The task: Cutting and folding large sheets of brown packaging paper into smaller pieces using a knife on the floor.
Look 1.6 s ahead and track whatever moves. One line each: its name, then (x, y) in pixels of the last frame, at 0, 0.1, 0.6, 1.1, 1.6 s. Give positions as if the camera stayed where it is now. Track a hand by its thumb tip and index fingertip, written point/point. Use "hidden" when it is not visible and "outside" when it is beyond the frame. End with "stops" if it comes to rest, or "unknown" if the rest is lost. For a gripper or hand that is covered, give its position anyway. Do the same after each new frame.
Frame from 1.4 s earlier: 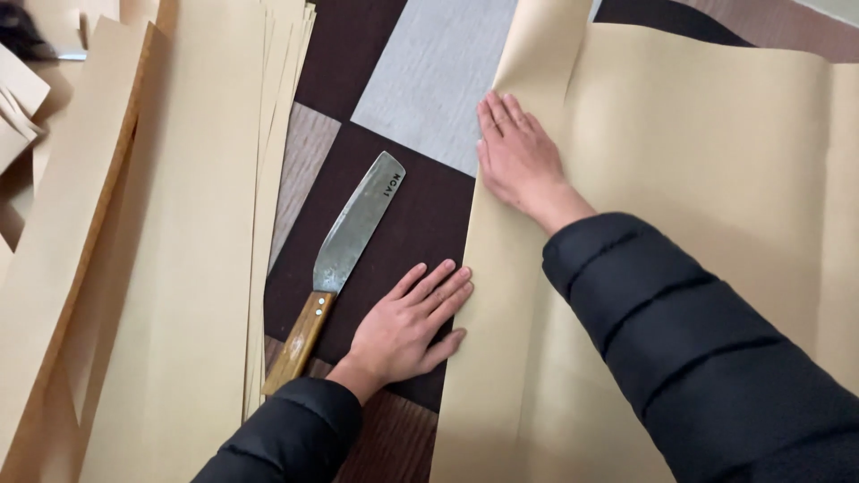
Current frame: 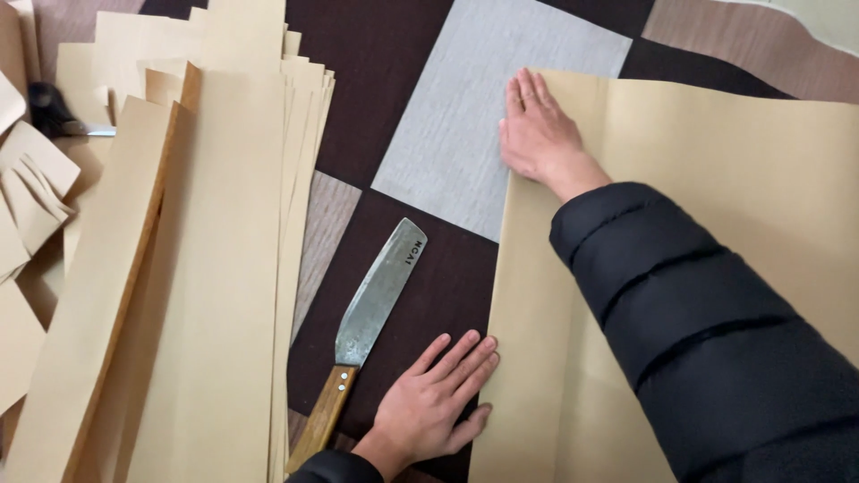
large brown packaging paper sheet: (678, 302) (672, 300) (690, 325) (750, 409) outside
left hand: (485, 408)/(494, 351) (484, 409)/(493, 353) (489, 421)/(498, 361) (503, 448)/(509, 394) outside
right hand: (506, 122)/(516, 81) (506, 119)/(514, 78) (499, 211)/(509, 158) (485, 371)/(501, 321) (503, 432)/(516, 362)

